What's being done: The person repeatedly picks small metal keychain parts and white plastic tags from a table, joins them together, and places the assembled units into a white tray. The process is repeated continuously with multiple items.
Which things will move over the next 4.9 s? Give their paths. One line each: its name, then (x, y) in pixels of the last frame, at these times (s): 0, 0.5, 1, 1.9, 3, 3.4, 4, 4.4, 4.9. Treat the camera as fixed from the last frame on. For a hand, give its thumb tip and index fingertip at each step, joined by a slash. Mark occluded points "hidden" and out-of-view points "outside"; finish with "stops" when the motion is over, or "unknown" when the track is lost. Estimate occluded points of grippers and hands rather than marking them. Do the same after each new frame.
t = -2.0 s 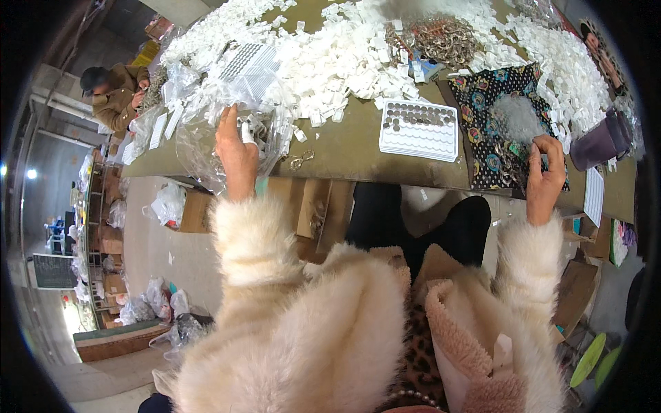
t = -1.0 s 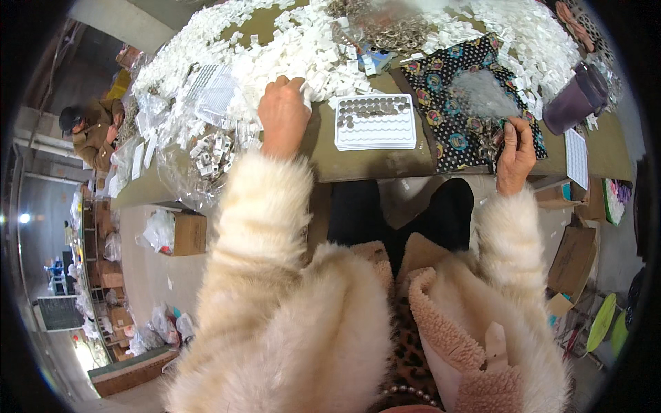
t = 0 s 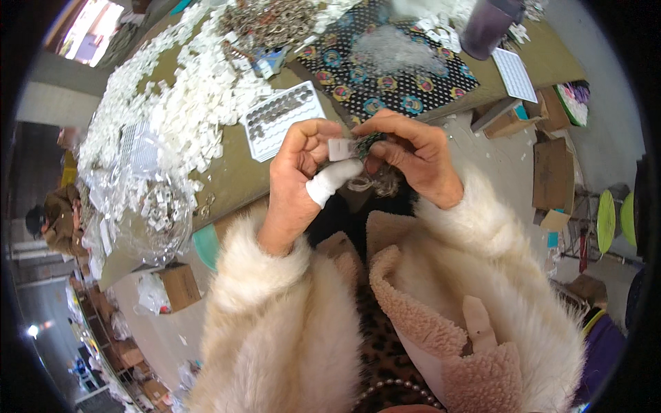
white plastic casing: (341, 150) (380, 148) (412, 161) (410, 164) (321, 146) (334, 138) (372, 138) (379, 149) (367, 140)
keychain with green circuit board: hidden hidden hidden hidden (379, 159) (367, 162) (404, 149) (407, 150) (401, 151)
keychain with green circuit board: hidden hidden hidden hidden (401, 121) (398, 96) (403, 95) stops
left hand: (351, 160)/(347, 141) (382, 168)/(381, 158) (411, 173)/(409, 174) (409, 180)/(405, 174) (315, 144)/(325, 140) (344, 149)/(358, 145) (389, 149)/(396, 136) (389, 151)/(388, 139) (383, 145)/(389, 137)
right hand: (370, 148)/(357, 132) (400, 174)/(399, 157) (421, 196)/(426, 181) (425, 196)/(433, 188) (394, 126)/(397, 111) (400, 80)/(401, 69) (406, 162)/(414, 157) (409, 161)/(416, 157) (408, 157)/(412, 153)

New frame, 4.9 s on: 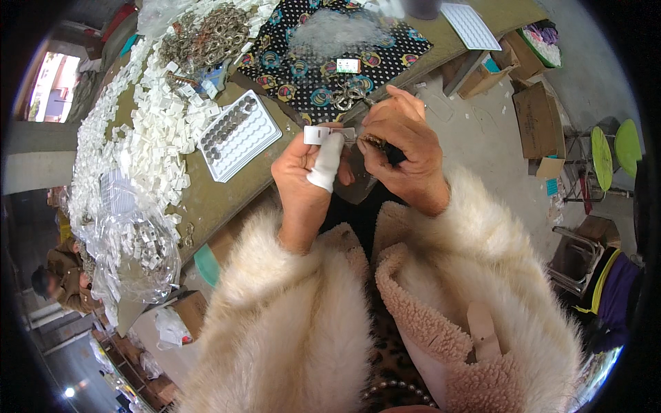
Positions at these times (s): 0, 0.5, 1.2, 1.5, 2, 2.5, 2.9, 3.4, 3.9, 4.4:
white plastic casing: (317, 135) (321, 125) (322, 138) (306, 159) (228, 153) (236, 151) (237, 148) (232, 144) (253, 143) (254, 141)
keychain with green circuit board: (356, 137) (345, 144) (331, 160) (310, 176) (237, 166) (244, 161) (245, 159) (242, 156) (257, 151) (259, 158)
left hand: (335, 136)/(341, 126) (327, 142)/(344, 133) (317, 151)/(336, 167) (313, 179)/(322, 174) (240, 170)/(246, 156) (246, 167)/(249, 155) (249, 165)/(253, 153) (246, 163)/(254, 155) (261, 157)/(262, 148) (264, 163)/(266, 149)
right hand: (365, 141)/(367, 136) (354, 149)/(358, 128) (346, 175)/(340, 166) (324, 180)/(320, 177) (262, 100)/(256, 94) (265, 94)/(255, 86) (265, 96)/(253, 94) (260, 100)/(250, 97) (256, 145)/(248, 141) (264, 152)/(258, 150)

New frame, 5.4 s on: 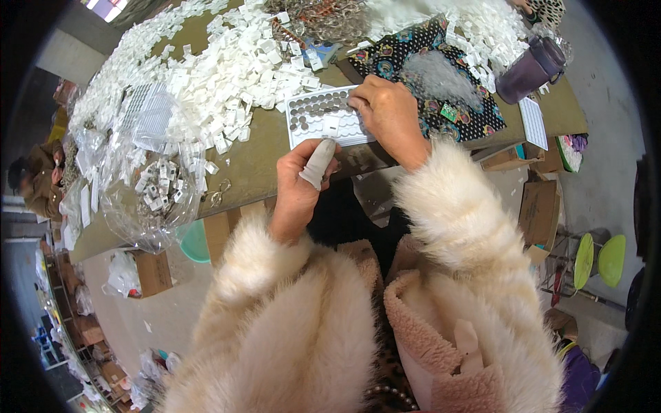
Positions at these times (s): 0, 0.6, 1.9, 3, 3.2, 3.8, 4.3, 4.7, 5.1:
white plastic casing: (330, 126) (342, 128) (391, 135) (387, 137) (398, 151) (405, 163) (404, 188) (406, 179) (393, 185)
keychain with green circuit board: hidden (342, 139) (384, 148) (372, 153) (386, 161) (403, 176) (410, 208) (408, 198) (394, 203)
left hand: (330, 146)/(338, 148) (341, 143)/(352, 139) (387, 154)/(388, 154) (381, 161)/(382, 149) (391, 166)/(392, 156) (394, 167)/(398, 176) (393, 177)/(402, 195) (390, 172)/(402, 198) (384, 178)/(396, 184)
right hand: (353, 103)/(356, 102) (368, 139)/(369, 132) (402, 154)/(409, 147) (398, 158)/(395, 149) (410, 152)/(409, 141) (410, 166)/(407, 156) (400, 196)/(410, 176) (407, 184)/(413, 169) (390, 193)/(396, 172)

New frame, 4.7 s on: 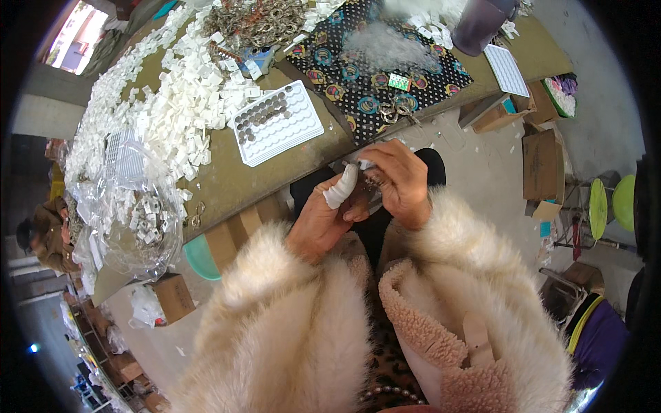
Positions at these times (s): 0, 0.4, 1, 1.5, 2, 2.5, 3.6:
white plastic casing: (364, 164) (349, 173) (315, 196) (317, 175) (327, 164) (324, 161) hidden
keychain with green circuit board: (370, 183) (354, 191) (320, 205) (321, 184) (328, 178) (330, 176) (216, 165)
left hand: (343, 161)/(365, 184) (337, 169)/(354, 172) (307, 202)/(316, 193) (310, 182)/(318, 171) (329, 174)/(328, 162) (318, 168)/(327, 159) (211, 129)/(228, 128)
right hand: (367, 168)/(367, 153) (350, 182)/(348, 160) (335, 172)/(321, 165) (333, 157)/(330, 153) (338, 170)/(342, 166) (341, 154)/(342, 153) (396, 87)/(404, 78)

